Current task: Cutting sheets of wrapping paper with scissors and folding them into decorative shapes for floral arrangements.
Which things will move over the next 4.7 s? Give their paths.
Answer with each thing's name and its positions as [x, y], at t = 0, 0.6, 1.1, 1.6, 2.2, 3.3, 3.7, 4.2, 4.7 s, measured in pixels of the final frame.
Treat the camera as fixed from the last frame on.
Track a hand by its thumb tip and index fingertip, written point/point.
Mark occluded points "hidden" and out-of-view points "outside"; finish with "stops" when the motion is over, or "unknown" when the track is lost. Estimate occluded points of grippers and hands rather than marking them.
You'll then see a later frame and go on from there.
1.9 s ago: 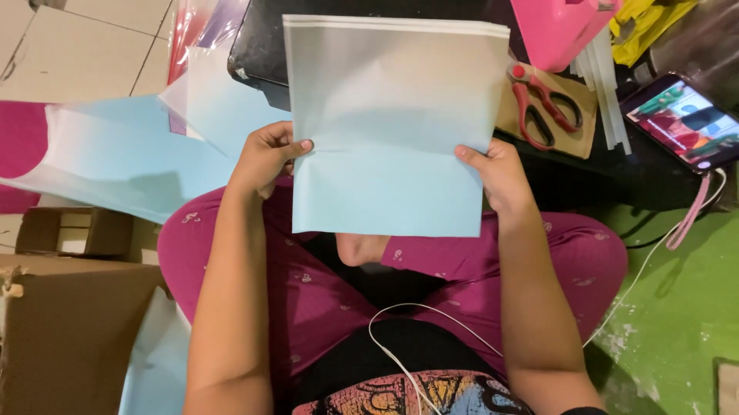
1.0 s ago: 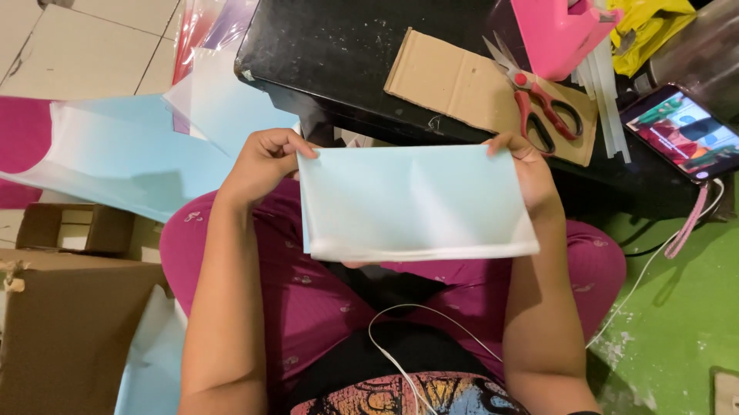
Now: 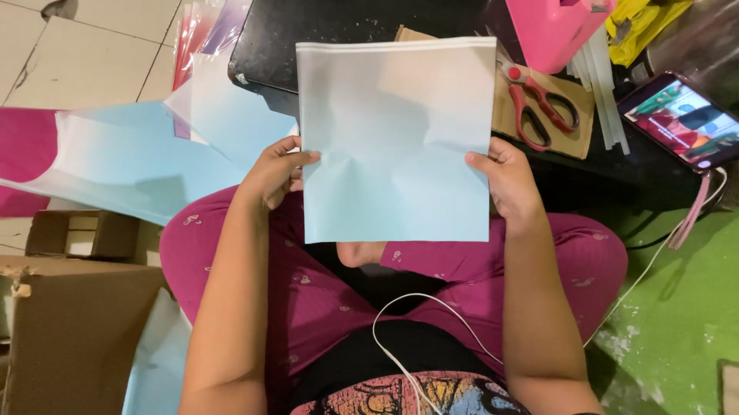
blue-to-white gradient wrapping paper: [396, 143] [401, 182] [377, 252] [406, 213] [403, 211] [405, 249] [401, 236] [377, 234] [381, 229]
left hand: [313, 158]/[311, 149] [303, 155]/[306, 151] [291, 184]/[325, 192] [370, 157]/[398, 121] [409, 193]/[395, 165] [422, 211]/[421, 197] [406, 209]/[407, 191] [378, 197]/[377, 187] [373, 189]/[371, 181]
right hand: [465, 155]/[467, 145] [480, 159]/[482, 152] [471, 171]/[465, 153] [438, 186]/[434, 175] [442, 199]/[476, 148] [438, 202]/[438, 202] [442, 220]/[458, 197] [441, 208]/[465, 199] [435, 201]/[470, 194]

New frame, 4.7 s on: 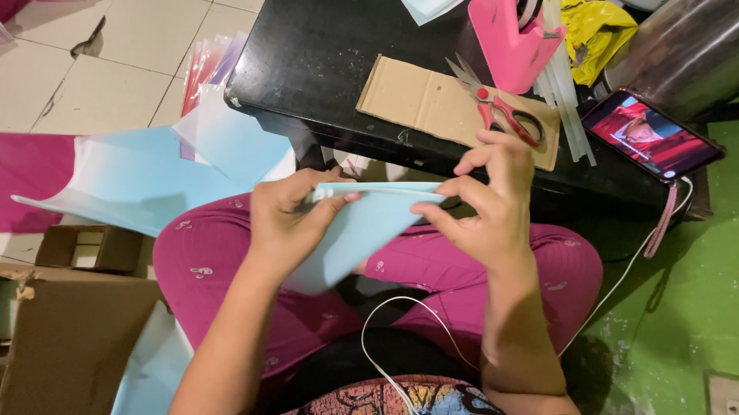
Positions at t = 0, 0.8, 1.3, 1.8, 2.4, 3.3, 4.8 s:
blue-to-white gradient wrapping paper: [360, 227] [381, 230] [378, 230] [368, 233] [378, 238] [386, 223] [375, 161]
left hand: [353, 191]/[350, 184] [361, 190]/[366, 194] [353, 185]/[362, 191] [344, 188]/[350, 189] [345, 191]/[351, 189] [349, 188]/[363, 207] [366, 188]/[358, 209]
right hand: [410, 201]/[442, 195] [449, 188]/[460, 184] [451, 190]/[457, 187] [457, 187]/[450, 186] [472, 180]/[452, 184] [436, 190]/[441, 188] [396, 195]/[404, 184]

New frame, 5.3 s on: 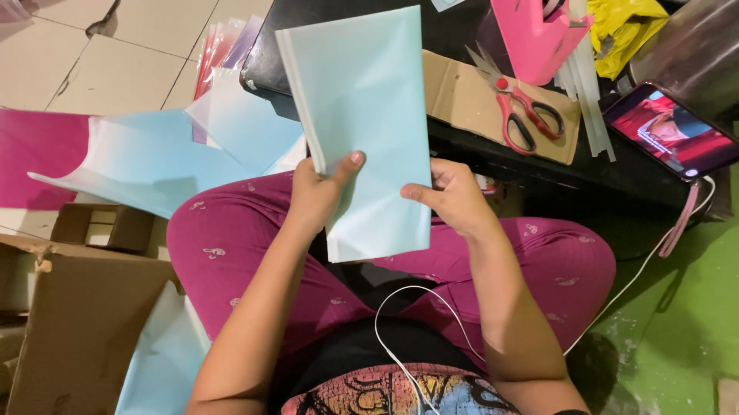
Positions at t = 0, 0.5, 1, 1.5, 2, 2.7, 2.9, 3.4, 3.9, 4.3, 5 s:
blue-to-white gradient wrapping paper: [367, 133] [357, 126] [356, 125] [332, 118] [275, 118] [273, 114] [290, 115] [302, 114] [249, 102] [259, 107] [289, 112]
red-handled scissors: [513, 97] [513, 97] [513, 97] [517, 91] [508, 100] [394, 256] [401, 238] [400, 236] [431, 210] [390, 257] [396, 232]
left hand: [360, 154]/[353, 163] [360, 145]/[352, 156] [352, 136]/[346, 151] [335, 148]/[326, 152] [277, 125]/[295, 126] [272, 126]/[298, 119] [284, 127]/[299, 121] [291, 119]/[294, 126] [252, 109]/[259, 113] [258, 115]/[272, 111] [283, 112]/[287, 113]
right hand: [401, 193]/[404, 177] [403, 196]/[402, 179] [402, 197]/[402, 179] [528, 123]/[543, 120] [521, 139]/[527, 144] [430, 291]/[388, 264] [438, 268]/[378, 260] [455, 258]/[390, 271] [479, 251]/[427, 224] [432, 272]/[375, 263] [456, 252]/[394, 273]

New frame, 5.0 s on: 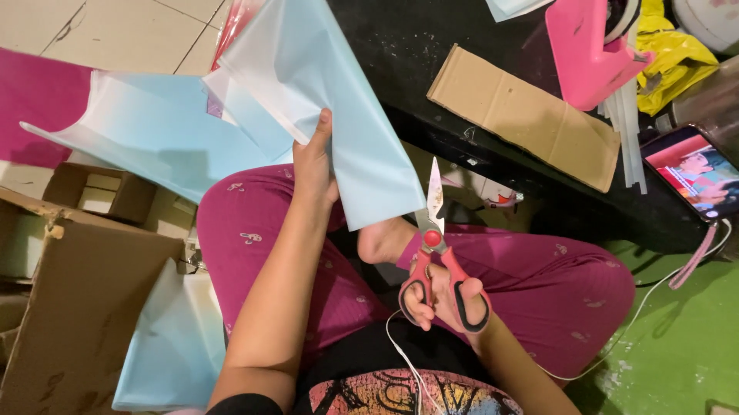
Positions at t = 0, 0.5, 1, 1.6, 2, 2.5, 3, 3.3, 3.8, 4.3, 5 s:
blue-to-white gradient wrapping paper: [329, 110] [327, 105] [368, 116] [374, 118] [376, 118] [395, 133] [405, 137] [399, 137] [400, 140] [406, 159] [418, 170]
light blue wrapping paper strip: hidden hidden hidden hidden hidden hidden hidden hidden [420, 241] [437, 242] [446, 172]
red-handled scissors: [435, 254] [436, 248] [441, 240] [442, 217] [438, 220] [451, 199] [456, 182] [455, 169] [464, 148] [558, 90] [514, 120]
left hand: [325, 110]/[325, 110] [327, 109]/[326, 110] [356, 119]/[351, 125] [368, 123]/[358, 136] [368, 122]/[363, 135] [383, 139]/[375, 150] [397, 144]/[387, 159] [398, 146]/[387, 163] [405, 156]/[392, 170] [401, 159]/[390, 172] [416, 195]/[398, 192]
right hand: [492, 280]/[418, 291] [488, 272]/[418, 286] [489, 262]/[425, 260] [484, 249]/[424, 213] [474, 250]/[425, 237] [492, 233]/[433, 178] [494, 214]/[430, 159] [484, 198]/[419, 152] [498, 173]/[435, 191] [555, 127]/[526, 125] [496, 144]/[528, 119]

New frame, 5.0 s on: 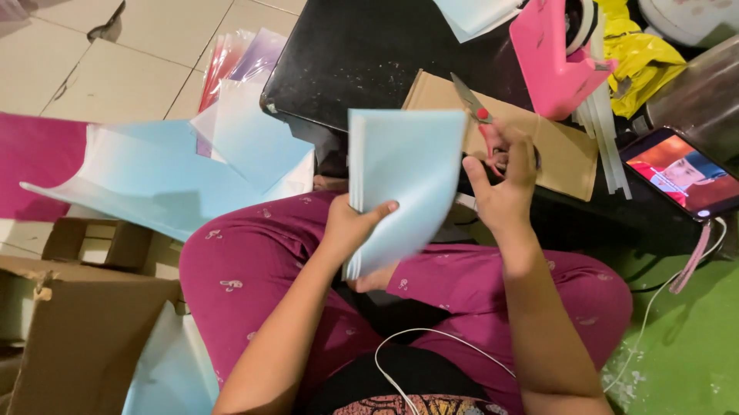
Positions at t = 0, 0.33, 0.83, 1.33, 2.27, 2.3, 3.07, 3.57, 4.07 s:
blue-to-white gradient wrapping paper: [398, 184] [428, 215] [432, 228] [419, 260] [346, 178] [345, 176] [359, 201] [393, 200] [459, 188]
light blue wrapping paper strip: [415, 186] [413, 151] [425, 162] [430, 191] [415, 68] [405, 59] [464, 11] outside outside
left hand: [398, 209]/[382, 208] [410, 232]/[393, 209] [390, 212]/[397, 209] [384, 237]/[387, 252] [328, 192]/[308, 191] [326, 194]/[308, 192] [346, 217]/[325, 214] [376, 209]/[368, 196] [346, 217]/[366, 182]
right hand: [467, 153]/[494, 127] [458, 177]/[471, 150] [480, 178]/[476, 171] [466, 214]/[464, 208] outside/[470, 15] outside/[505, 7] unknown

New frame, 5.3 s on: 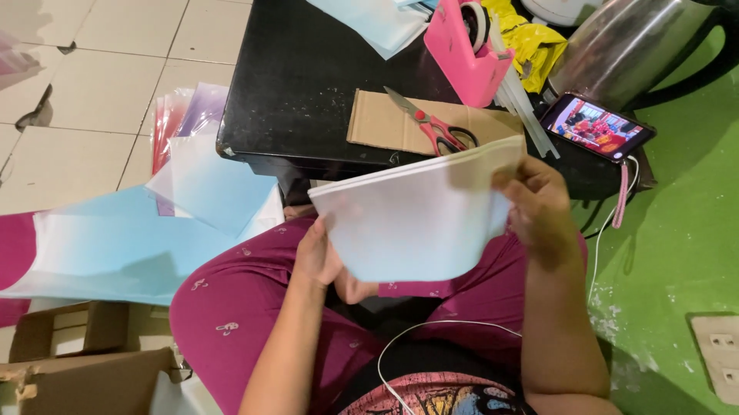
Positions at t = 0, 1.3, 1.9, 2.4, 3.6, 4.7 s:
blue-to-white gradient wrapping paper: [418, 216] [416, 214] [366, 182] [329, 162] [319, 152] [341, 164]
red-handled scissors: [430, 123] [430, 123] [430, 123] [431, 127] [445, 223] [454, 222]
left hand: [322, 220]/[347, 205] [354, 214]/[353, 220] [302, 204]/[300, 202] [287, 205]/[273, 212] [279, 200]/[268, 212] [276, 196]/[275, 205]
right hand: [487, 177]/[487, 175] [490, 179]/[494, 179] [449, 144]/[454, 142] [442, 157]/[452, 146] [489, 246]/[416, 245] [514, 243]/[432, 252]

